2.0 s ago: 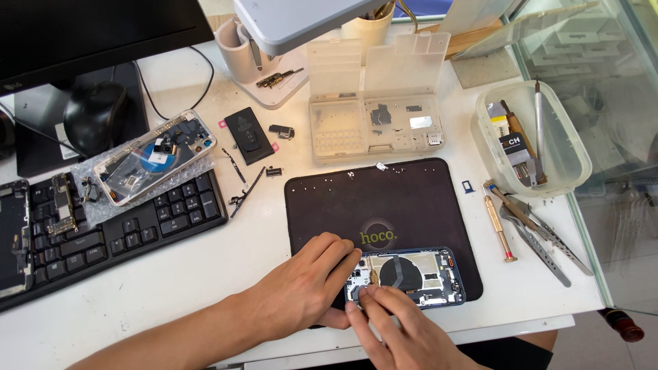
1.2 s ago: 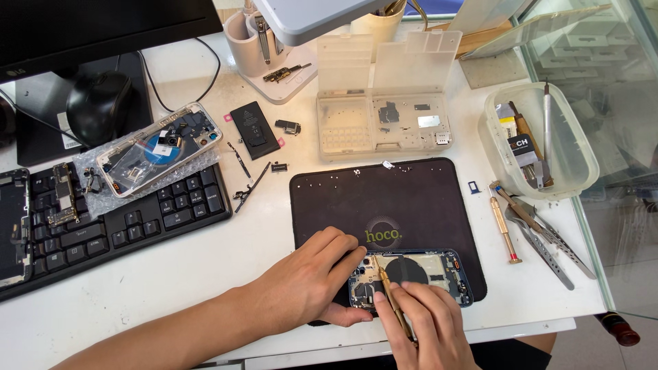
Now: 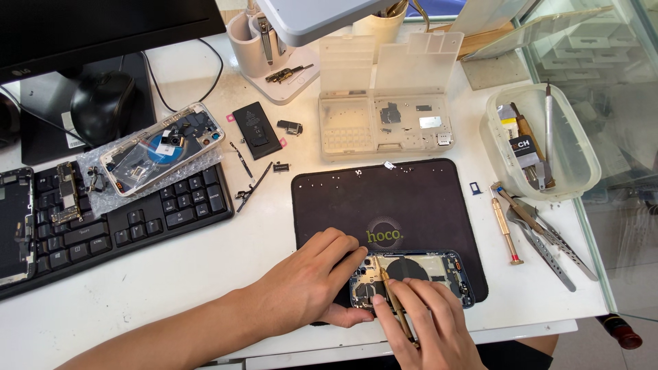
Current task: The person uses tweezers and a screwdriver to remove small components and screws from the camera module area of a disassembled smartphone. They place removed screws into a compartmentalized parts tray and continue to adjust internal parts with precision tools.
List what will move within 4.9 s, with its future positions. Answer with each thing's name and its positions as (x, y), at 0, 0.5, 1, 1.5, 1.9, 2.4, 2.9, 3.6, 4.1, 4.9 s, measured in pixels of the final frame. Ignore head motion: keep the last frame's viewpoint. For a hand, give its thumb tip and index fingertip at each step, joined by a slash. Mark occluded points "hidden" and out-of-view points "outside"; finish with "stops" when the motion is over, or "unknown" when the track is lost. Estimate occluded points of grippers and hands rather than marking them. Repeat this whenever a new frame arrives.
blue opened smartphone housing: (411, 281) (403, 285) (402, 295) (402, 295) (402, 295) (402, 295) (402, 295) (400, 292) (410, 297) (402, 312)
brass precision screwdriver: (394, 299) (445, 298) (446, 275) (493, 259) (489, 259) (487, 257) (489, 259) (468, 252) (469, 265) (442, 272)
left hand: (365, 325)/(360, 254) (366, 329)/(367, 244) (390, 267)/(383, 257) (341, 118)/(328, 122) (352, 129)/(346, 125) (355, 134)/(348, 131) (356, 174)/(348, 161) (350, 302)/(372, 241) (349, 265)/(383, 198) (379, 304)/(383, 263)
right hand: (383, 324)/(376, 295) (451, 304)/(444, 284) (463, 279)/(462, 251) (510, 261)/(515, 237) (505, 264)/(513, 238) (504, 260)/(511, 235) (506, 264)/(512, 239) (474, 253)/(477, 218) (473, 270)/(474, 252) (445, 281)/(442, 263)

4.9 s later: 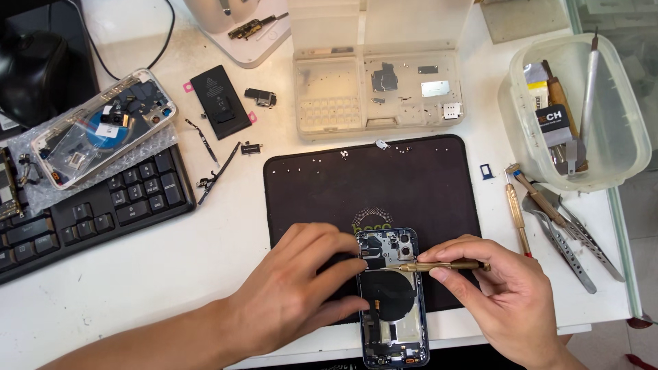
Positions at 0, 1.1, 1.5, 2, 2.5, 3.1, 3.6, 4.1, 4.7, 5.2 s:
brass precision screwdriver: (437, 266) (410, 282) (410, 283) (399, 285) (408, 285) (407, 285) (408, 285) (421, 285) (426, 277) (432, 270)
left hand: (358, 308)/(363, 263) (359, 301)/(360, 268) (359, 299)/(360, 269) (359, 300)/(360, 272) (360, 300)/(361, 270) (356, 301)/(358, 273) (356, 302)/(358, 274) (361, 309)/(358, 270) (356, 281)/(344, 279) (295, 117)/(286, 109)
right hand: (441, 276)/(437, 256) (413, 290)/(412, 269) (411, 291)/(409, 268) (408, 298)/(405, 286) (406, 292)/(404, 256) (404, 296)/(406, 255) (402, 301)/(405, 258) (418, 295)/(426, 254) (424, 286)/(433, 246) (431, 277)/(442, 240)

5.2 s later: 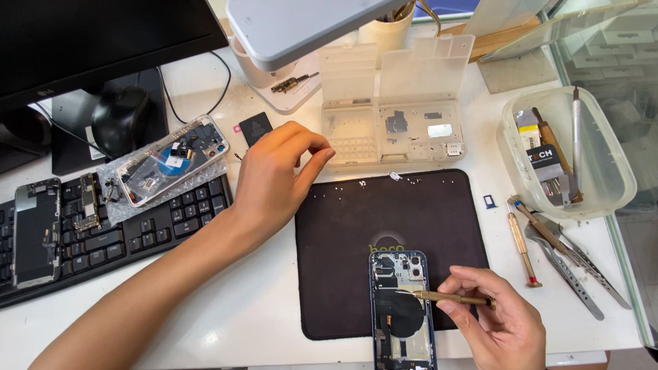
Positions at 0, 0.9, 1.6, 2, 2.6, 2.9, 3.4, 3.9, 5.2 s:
brass precision screwdriver: (448, 297) (454, 293) (456, 290) (480, 288) (361, 131) (367, 129) (363, 136) (375, 129) (449, 280)
left hand: (329, 157)/(322, 151) (326, 155)/(320, 153) (313, 162)/(312, 158) (306, 160)/(305, 155) (308, 163)/(316, 150) (313, 161)/(320, 147) (325, 163)/(324, 149) (326, 156)/(323, 148) (371, 299)/(370, 244)
right hand: (447, 304)/(456, 269) (452, 300)/(464, 266) (454, 296)/(466, 263) (467, 287)/(487, 252) (356, 133)/(357, 97) (361, 132)/(364, 97) (358, 137)/(361, 100) (371, 130)/(379, 92) (445, 283)/(444, 262)

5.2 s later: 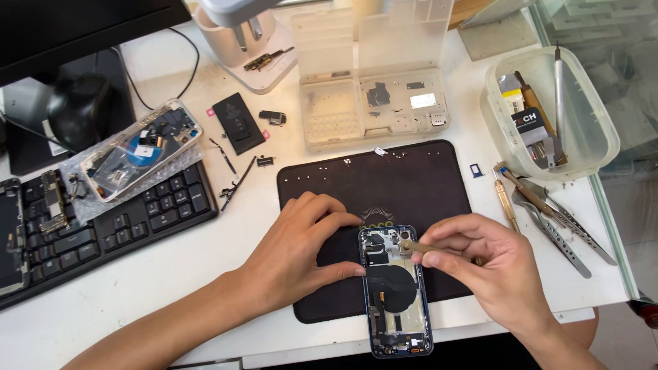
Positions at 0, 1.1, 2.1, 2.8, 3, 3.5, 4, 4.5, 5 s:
brass precision screwdriver: (437, 252) (415, 250) (410, 252) stops
left hand: (359, 277)/(355, 221) (375, 297)/(371, 261) (374, 326)/(367, 266) stops
right hand: (433, 256)/(432, 235) (412, 257)/(412, 240) (408, 258)/(408, 242) (405, 255)/(406, 245) (406, 257)/(407, 247) (402, 262)/(407, 251) (402, 263)/(405, 246) (403, 262)/(402, 239) (403, 262)/(403, 236)

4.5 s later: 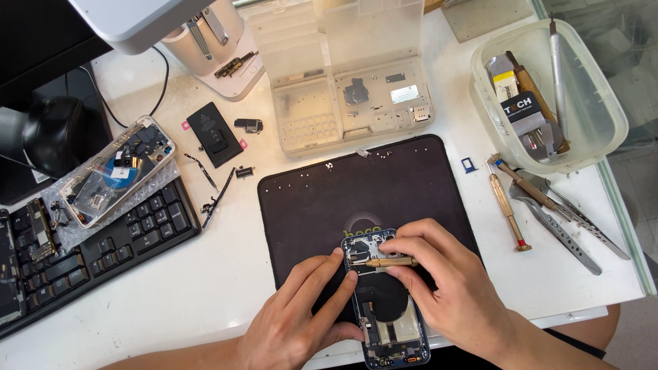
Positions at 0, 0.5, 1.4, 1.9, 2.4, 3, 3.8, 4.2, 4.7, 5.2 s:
brass precision screwdriver: (391, 262) (390, 261) (394, 261) (400, 262) (396, 263) (395, 264) (403, 263) (400, 263) (402, 261) (405, 254)
left hand: (361, 339)/(352, 280) (362, 339)/(352, 280) (362, 340)/(352, 281) (361, 344)/(349, 281) (362, 342)/(349, 279) (363, 343)/(350, 280) (352, 310)/(337, 280) (352, 286)/(346, 268) (347, 282)/(344, 271) (251, 134)/(242, 141)
right hand: (388, 271)/(386, 246) (388, 270)/(386, 243) (389, 273)/(389, 239) (396, 270)/(394, 237) (393, 272)/(389, 238) (390, 275)/(385, 241) (399, 273)/(397, 241) (399, 270)/(393, 241) (401, 269)/(395, 238) (404, 263)/(399, 233)

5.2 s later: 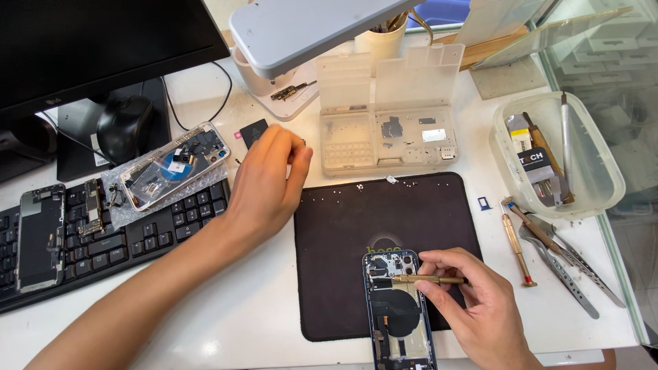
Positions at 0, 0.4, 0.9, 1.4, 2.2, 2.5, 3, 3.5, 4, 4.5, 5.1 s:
brass precision screwdriver: (425, 279) (425, 280) (425, 279) (416, 274) (414, 273) (414, 274) (417, 276) (407, 288) (404, 291) (403, 293) (398, 295)
left hand: (308, 154)/(298, 160) (330, 157)/(324, 151) (321, 158)/(319, 150) (362, 302)/(357, 255) (372, 323)/(371, 293) (370, 322)/(369, 291) (358, 308)/(371, 282) (351, 307)/(371, 287) (360, 310)/(372, 290) (359, 306)/(372, 291) (355, 306)/(371, 290)
right hand: (423, 287)/(421, 258) (422, 286)/(421, 258) (422, 287)/(422, 259) (419, 283)/(420, 264) (414, 282)/(416, 260) (414, 284)/(414, 262) (415, 286)/(415, 263) (409, 300)/(408, 279) (403, 301)/(402, 283) (401, 302)/(401, 284) (404, 305)/(404, 295)

